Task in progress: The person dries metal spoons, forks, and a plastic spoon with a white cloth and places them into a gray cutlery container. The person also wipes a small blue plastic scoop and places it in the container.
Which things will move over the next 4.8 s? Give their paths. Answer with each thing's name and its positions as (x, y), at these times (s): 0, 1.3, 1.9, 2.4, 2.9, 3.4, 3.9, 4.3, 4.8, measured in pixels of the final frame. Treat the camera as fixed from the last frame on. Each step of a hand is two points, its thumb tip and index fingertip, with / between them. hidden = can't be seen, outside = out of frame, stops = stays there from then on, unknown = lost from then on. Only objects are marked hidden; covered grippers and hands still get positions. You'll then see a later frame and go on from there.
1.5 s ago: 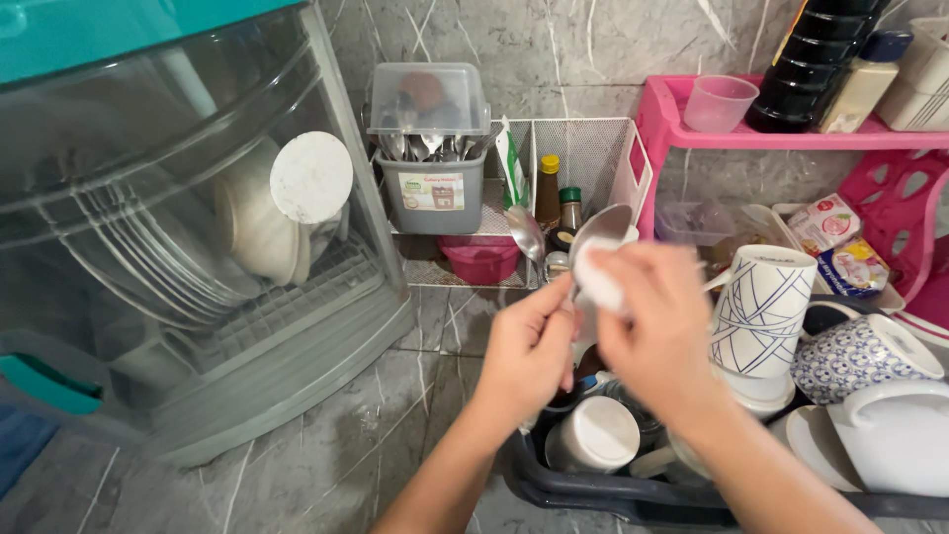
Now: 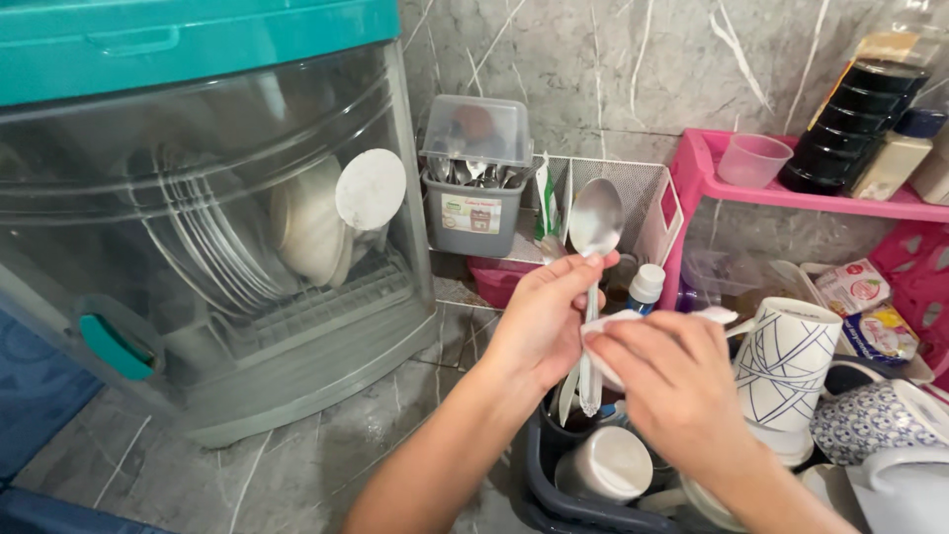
white cloth with pink trim: (611, 344) (582, 349) (600, 332) (548, 223) (561, 167) (559, 154) stops
metal spoon with oval bowl: (593, 274) (566, 299) (458, 259) (465, 151) (471, 118) (450, 142) (453, 145) (457, 139) (460, 136)
translucent cutlery container lid: (477, 131) (477, 131) (477, 131) (478, 109) (485, 73) stops
left hand: (596, 259)/(609, 259) (557, 289)/(549, 310) (447, 248)/(460, 238) (461, 158)/(458, 143) (467, 93)/(467, 81) (465, 158)/(453, 148) (459, 155)/(402, 124) (450, 127)/(448, 116) (471, 132)/(455, 116)
right hand: (632, 373)/(599, 338) (603, 374)/(577, 334) (603, 307)/(572, 267) (536, 182)/(511, 148) (545, 124)/(526, 84) (545, 114)/(524, 78) stops

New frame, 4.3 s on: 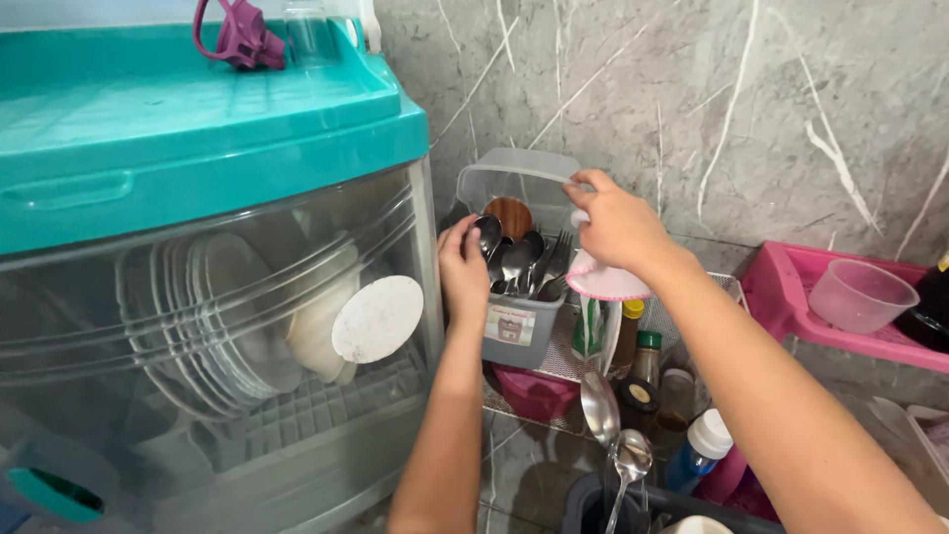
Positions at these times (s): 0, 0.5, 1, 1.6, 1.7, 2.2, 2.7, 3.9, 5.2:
white cloth with pink trim: (603, 277) (603, 272) (603, 278) (630, 314) (652, 338) (733, 451) (742, 493) (777, 497) outside
metal spoon with round bowl: (624, 481) (624, 481) (624, 481) (624, 481) (624, 481) (623, 488) (621, 448) (721, 529) outside
translucent cutlery container lid: (517, 181) (517, 176) (518, 178) (515, 222) stops
left hand: (476, 230)/(475, 217) (499, 233)/(483, 214) (486, 243)/(476, 221) (628, 451)/(603, 444) (623, 489)/(601, 478) (618, 493)/(611, 484) (637, 470)/(624, 463) outside/(725, 521) outside
right hand: (587, 229)/(566, 189) (588, 227)/(567, 186) (590, 229)/(567, 189) (621, 271)/(589, 230) (645, 289)/(608, 250) (725, 403)/(688, 355) (744, 464)/(742, 423) (781, 513)/(783, 483) outside

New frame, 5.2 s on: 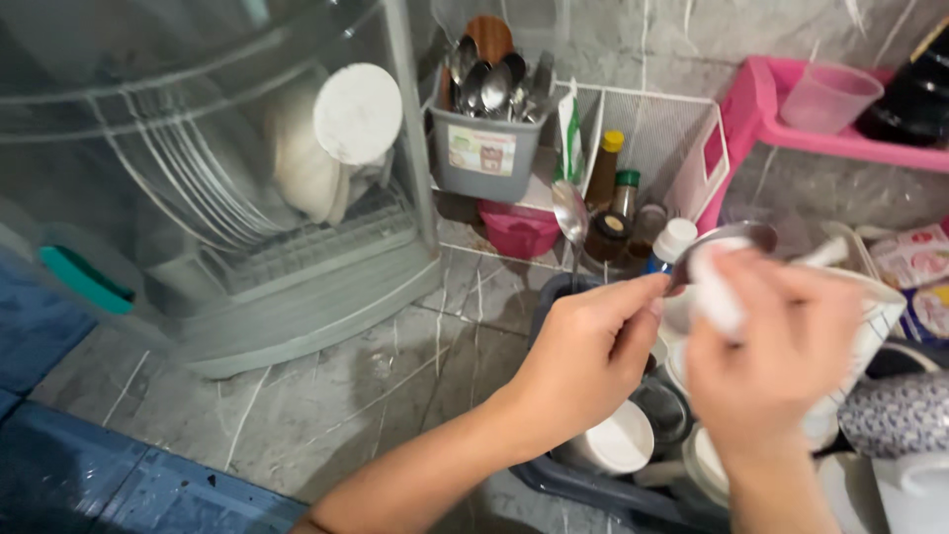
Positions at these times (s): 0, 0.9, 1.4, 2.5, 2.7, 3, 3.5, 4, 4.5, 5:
white cloth with pink trim: (718, 289) (661, 316) (719, 290) (718, 302) (737, 303) (743, 319) (738, 309) (756, 323) (638, 419) (678, 498)
metal spoon with round bowl: (675, 279) (659, 294) (629, 290) (661, 318) (668, 324) (664, 327) (667, 329) (655, 311) (665, 319) (689, 361)
left hand: (655, 306)/(664, 277) (633, 332)/(651, 300) (610, 306)/(613, 291) (640, 331)/(650, 312) (646, 337)/(658, 316) (643, 339)/(654, 316) (646, 344)/(654, 327) (637, 322)/(641, 314) (657, 303)/(660, 294) (666, 314)/(681, 351)
right hand: (727, 300)/(725, 265) (664, 312)/(663, 296) (737, 301)/(727, 271) (721, 316)/(698, 290) (715, 340)/(693, 319) (746, 318)/(721, 281) (755, 315)/(729, 282) (779, 299)/(800, 269) (658, 352)/(625, 328) (788, 372)/(655, 433)

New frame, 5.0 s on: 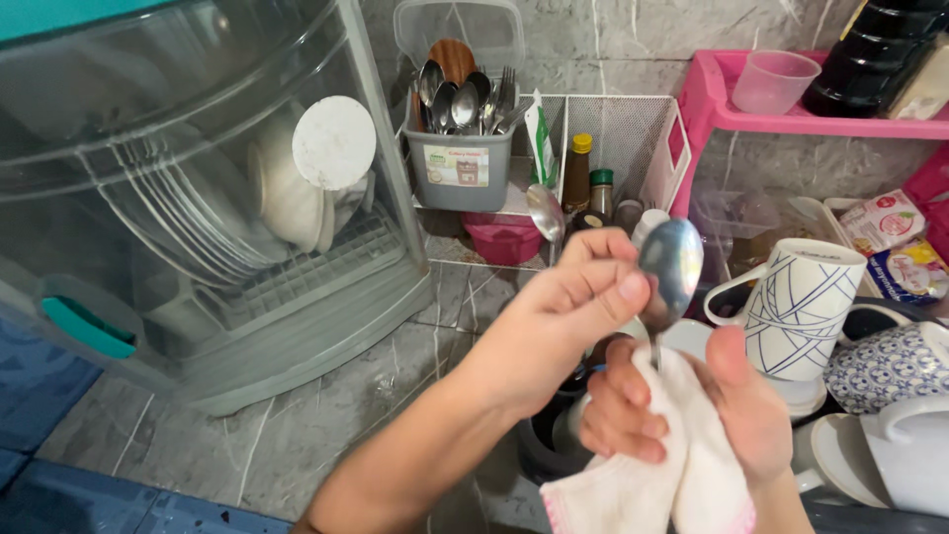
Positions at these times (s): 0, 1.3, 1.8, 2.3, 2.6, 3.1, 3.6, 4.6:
white cloth with pink trim: (664, 452) (615, 467) (727, 243) (712, 227) (714, 231) (682, 223) (667, 234) (680, 240)
metal spoon with round bowl: (658, 319) (546, 151) (645, 265) (545, 167) (450, 24) (441, 47) (447, 79) (444, 80)
left hand: (636, 281)/(657, 315) (561, 194)/(578, 204) (600, 294)/(598, 287) (527, 207)/(530, 200) (454, 47)/(456, 39) (458, 66)/(447, 67) (461, 120)/(437, 102) (454, 100)/(429, 84)
right hand: (752, 319)/(638, 394) (649, 357)/(598, 408) (682, 304)/(680, 251) (739, 212)/(745, 178) (746, 211)/(757, 169) (707, 202)/(709, 167) (687, 212)/(686, 180) (703, 218)/(701, 190)

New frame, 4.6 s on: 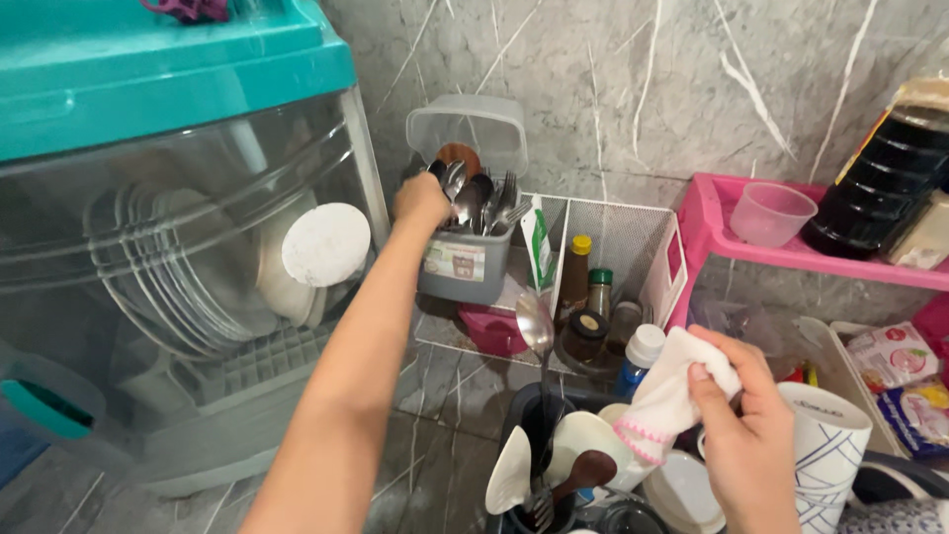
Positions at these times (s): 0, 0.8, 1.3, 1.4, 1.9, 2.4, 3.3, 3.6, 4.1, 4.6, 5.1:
white cloth with pink trim: (672, 390) (693, 425) (705, 421) (699, 433) (706, 408) (759, 425) (784, 461) (745, 472) (732, 465) (726, 498) outside
metal spoon with thick handle: hidden (538, 387) (594, 355) (637, 347) (676, 388) (686, 420) (691, 460) (693, 471) (683, 466) (683, 470) (682, 491)
left hand: (457, 209)/(435, 191) (557, 441)/(539, 423) (616, 324)/(628, 311) (651, 338)/(658, 317) (671, 408)/(689, 386) (680, 434)/(705, 440) (661, 435)/(702, 485) (669, 456)/(697, 510) (666, 460)/(707, 475) (654, 427)/(705, 484) (682, 528)/(692, 471)
right hand: (695, 370)/(693, 338) (706, 392)/(701, 357) (734, 419)/(759, 386) (720, 427)/(744, 400) (710, 418)/(708, 391) (780, 440)/(760, 401) (762, 498)/(729, 461) (765, 508)/(728, 462) (728, 511)/(699, 477) (740, 529)/(713, 496) outside/(793, 517)

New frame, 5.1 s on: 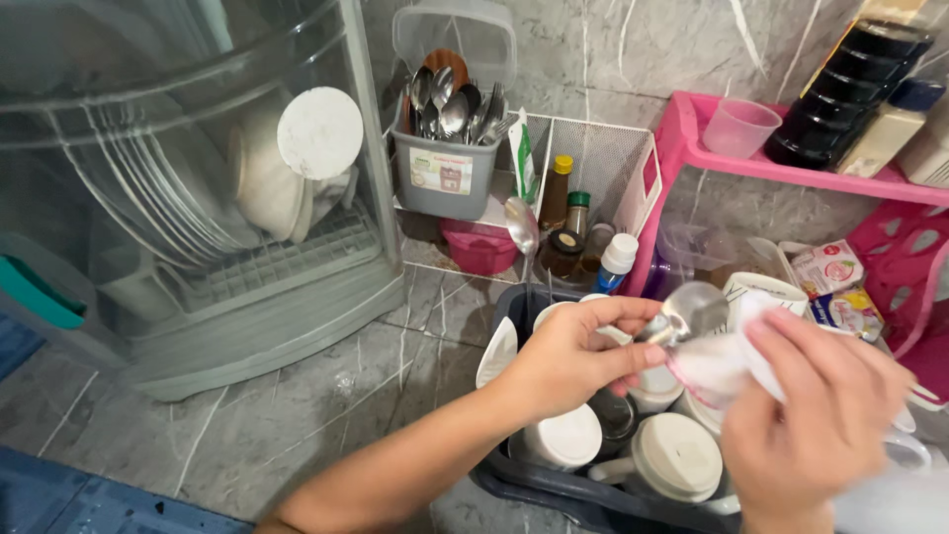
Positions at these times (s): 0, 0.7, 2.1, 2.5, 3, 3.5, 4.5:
white cloth with pink trim: (730, 356) (706, 334) (712, 328) (689, 385) (624, 397) (576, 433) (679, 453)
metal spoon with thick handle: (660, 332) (661, 348) (653, 327) (665, 328) (628, 307) (588, 267) (679, 308)
left hand: (658, 357)/(669, 319) (640, 350)/(667, 336) (626, 327)/(665, 329) (636, 298)/(673, 328) (628, 272)/(654, 284) (586, 235)/(594, 246) (669, 300)/(700, 290)
right hand: (771, 357)/(754, 329) (731, 351)/(704, 312) (682, 367)/(665, 333) (698, 389)/(718, 345) (620, 408)/(606, 385) (604, 425)/(597, 401) (737, 357)/(639, 371)

